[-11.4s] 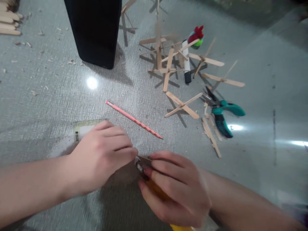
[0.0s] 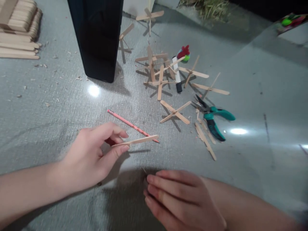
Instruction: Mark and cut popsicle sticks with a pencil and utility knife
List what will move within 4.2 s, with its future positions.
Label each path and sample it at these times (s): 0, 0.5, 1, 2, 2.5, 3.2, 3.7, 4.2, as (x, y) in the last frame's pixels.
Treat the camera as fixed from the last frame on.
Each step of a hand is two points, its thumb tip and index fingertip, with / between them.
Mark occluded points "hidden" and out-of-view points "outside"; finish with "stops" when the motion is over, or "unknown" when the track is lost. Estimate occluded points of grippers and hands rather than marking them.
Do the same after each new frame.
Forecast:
yellow utility knife: hidden (202, 192) (203, 194) (195, 200) (192, 204) (189, 198) (202, 187) (207, 188)
wooden popsicle stick: (135, 142) (135, 143) (132, 140) (142, 173) (142, 168) (147, 166) (132, 154) (129, 155)
left hand: (123, 145)/(124, 143) (128, 148)/(132, 150) (126, 147)/(128, 148) (124, 184)/(119, 198) (130, 171)/(124, 181) (137, 166)/(137, 170) (130, 166)/(130, 166) (127, 161)/(141, 145)
right hand: (152, 194)/(149, 205) (159, 168)/(155, 168) (165, 165)/(163, 169) unknown

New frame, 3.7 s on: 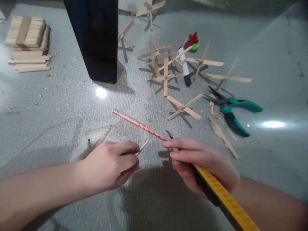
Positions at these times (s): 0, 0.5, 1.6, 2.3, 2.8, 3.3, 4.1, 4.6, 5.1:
yellow utility knife: (215, 187) (221, 189) (182, 186) (182, 187) (181, 187) (181, 188) (178, 189) (179, 191) (180, 194)
left hand: (137, 164)/(138, 164) (134, 159)/(148, 143) stops
right hand: (175, 157)/(169, 159) (183, 173)/(167, 163) (153, 164)/(140, 164) (154, 164)/(143, 165) (153, 164)/(143, 165) (154, 168)/(140, 165) (151, 168)/(137, 164) (148, 171)/(143, 178) (146, 170)/(156, 185)

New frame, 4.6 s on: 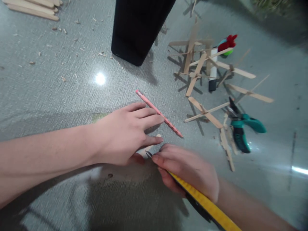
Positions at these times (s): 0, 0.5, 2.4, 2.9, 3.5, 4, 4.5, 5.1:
yellow utility knife: (200, 200) (197, 202) (198, 199) (200, 199) (203, 199) (200, 201) (199, 205) (208, 203)
right hand: (159, 171)/(153, 177) (156, 169)/(164, 186) (161, 170)/(152, 169) unknown

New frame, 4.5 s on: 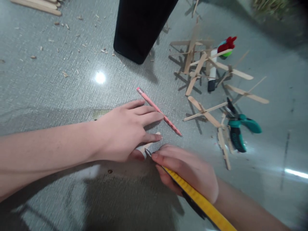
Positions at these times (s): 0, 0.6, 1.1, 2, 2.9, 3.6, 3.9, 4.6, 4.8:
yellow utility knife: (196, 198) (205, 196) (199, 198) (200, 200) (200, 199) (236, 194) (232, 191) (212, 187) (211, 187)
wooden popsicle stick: (146, 146) (146, 147) (147, 146) (146, 146) (147, 147) (145, 140) stops
left hand: (144, 156)/(160, 139) (143, 157)/(160, 138) (143, 156)/(160, 138) (142, 155)/(159, 139) (142, 155)/(160, 138) (144, 147)/(140, 148) (146, 146)/(157, 129) (144, 149)/(159, 130) (144, 148)/(159, 130)
right hand: (162, 169)/(150, 165) (163, 165)/(154, 159) (159, 167)/(151, 160) (162, 165)/(150, 159) (163, 169)/(152, 166) (179, 159)/(175, 152) (172, 156)/(167, 153) (161, 155)/(153, 152) (160, 155)/(153, 152)

